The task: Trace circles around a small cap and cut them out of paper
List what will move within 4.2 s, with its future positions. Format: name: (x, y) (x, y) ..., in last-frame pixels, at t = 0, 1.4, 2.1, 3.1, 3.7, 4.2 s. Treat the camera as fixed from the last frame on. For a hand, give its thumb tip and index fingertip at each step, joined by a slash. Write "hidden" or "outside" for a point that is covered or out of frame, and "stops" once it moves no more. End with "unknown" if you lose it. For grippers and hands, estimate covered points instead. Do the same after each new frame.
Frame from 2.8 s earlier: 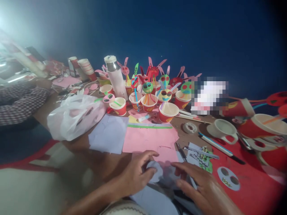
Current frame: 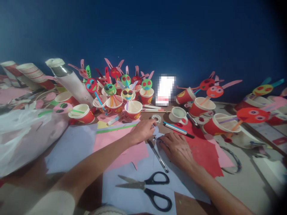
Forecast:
left hand: (154, 129)/(157, 127) (117, 143)/(119, 145) (151, 125)/(154, 127) (93, 174)/(99, 172) (97, 178)/(103, 172) (91, 176)/(97, 174)
right hand: (163, 141)/(160, 140) (162, 141)/(160, 140) (162, 139)/(161, 141) (133, 153)/(134, 156) (120, 155)/(121, 156) (118, 151)/(122, 160)

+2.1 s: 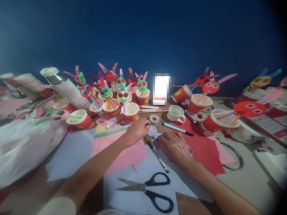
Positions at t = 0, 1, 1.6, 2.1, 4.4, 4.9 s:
black-handled scissors: (145, 188) (145, 188) (145, 188) (145, 188) (146, 191) (147, 177)
pink paper sheet with a green stripe: (113, 141) (113, 141) (113, 141) (113, 147) (103, 151) (99, 155)
left hand: (149, 126)/(151, 128) (93, 179)/(98, 177) (97, 182)/(102, 176) (91, 181)/(97, 179) (86, 167)/(92, 160) unknown
right hand: (160, 140)/(160, 141) (132, 155)/(133, 158) (118, 159)/(120, 159) (116, 154)/(121, 163) outside/(146, 208) (161, 192)/(146, 176)

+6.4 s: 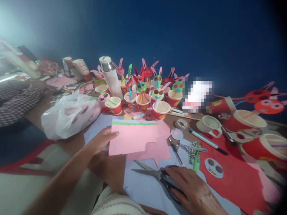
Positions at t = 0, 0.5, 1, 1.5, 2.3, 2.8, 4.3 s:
black-handled scissors: (159, 175) (160, 173) (164, 188) (162, 183) (160, 179) (160, 179) (165, 174)
lavender paper sheet with a curved cutout: (98, 127) (98, 127) (98, 127) (98, 127) (98, 127) (104, 132) (113, 118)
pink paper sheet with a green stripe: (132, 137) (113, 134) (128, 149) (138, 146) (141, 146) stops
left hand: (121, 134)/(123, 133) (103, 148)/(97, 149) (121, 159)/(120, 157) (126, 153)/(128, 147) (91, 138)/(90, 136) (98, 138)/(92, 134) (101, 133)/(97, 133)
right hand: (177, 183)/(166, 171) (176, 183)/(168, 170) (182, 199)/(171, 181) (182, 197)/(171, 178) (177, 193)/(170, 176) (175, 192)/(169, 175) (182, 187)/(174, 171)

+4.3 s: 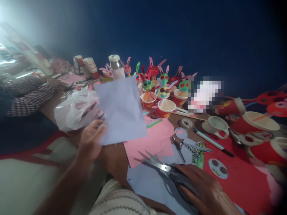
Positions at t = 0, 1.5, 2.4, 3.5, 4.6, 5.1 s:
black-handled scissors: (167, 169) (174, 182) stops
lavender paper sheet with a curved cutout: (122, 111) (154, 143) stops
black and clear pen: (179, 151) (190, 154) (204, 146) (208, 154) (214, 168) (211, 167)
white glue stick with a round cap: (143, 113) (143, 113) (143, 113) (132, 127) (135, 151) (139, 151)
left hand: (109, 125)/(105, 126) (141, 148)/(142, 147) (143, 130)/(144, 133) (133, 131)/(132, 127) (137, 155)/(139, 153) (141, 158)/(141, 154)
right hand: (184, 183)/(176, 168) (196, 164)/(195, 163) (211, 155)/(206, 146) (202, 158)/(202, 151) (215, 162)/(206, 167) (210, 163)/(200, 170)

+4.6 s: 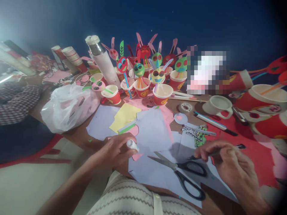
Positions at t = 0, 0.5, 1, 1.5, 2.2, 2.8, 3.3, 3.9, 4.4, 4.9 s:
black and clear pen: (217, 153) (213, 152) (211, 154) (213, 157) (210, 157) (208, 157) (208, 158) (208, 158) (206, 154) (167, 133)
white glue stick with a round cap: (132, 145) (137, 144) (135, 144) (136, 147) (136, 151) (138, 151) (139, 153) (139, 152) (139, 151) (142, 155)
left hand: (134, 149)/(136, 146) (139, 151)/(139, 146) (137, 150)/(138, 145) (137, 152)/(139, 147) (139, 156)/(139, 152) (140, 157)/(138, 158) (140, 159)/(139, 159) (140, 158)/(140, 157) (140, 157)/(138, 155) (140, 158)/(142, 153)
right hand: (217, 146)/(208, 152) (212, 147)/(201, 156) (210, 149)/(199, 158) (210, 152)/(199, 162) (203, 152)/(198, 160) (198, 152)/(195, 159) (198, 152)/(195, 155) (198, 153)/(195, 156) (207, 144)/(197, 151) (168, 125)/(166, 133)

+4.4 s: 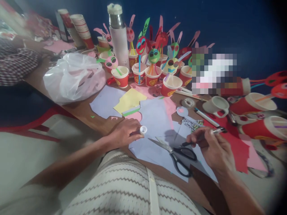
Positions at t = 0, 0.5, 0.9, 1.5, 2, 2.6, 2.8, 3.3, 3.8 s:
black and clear pen: (204, 137) (174, 116) (142, 111) (133, 114) (135, 113) (158, 122) (164, 135) (160, 152) (153, 155)
white glue stick with a round cap: (143, 130) (147, 134) (148, 136) (149, 136) (149, 136) (146, 134) (145, 134) stops
right hand: (207, 129)/(196, 134) (177, 108)/(172, 117) (140, 102)/(144, 112) (128, 111)/(138, 118) (129, 109)/(139, 115) (155, 121)/(155, 131) (160, 135)/(157, 134) (157, 152)/(154, 148) (148, 156)/(148, 152)

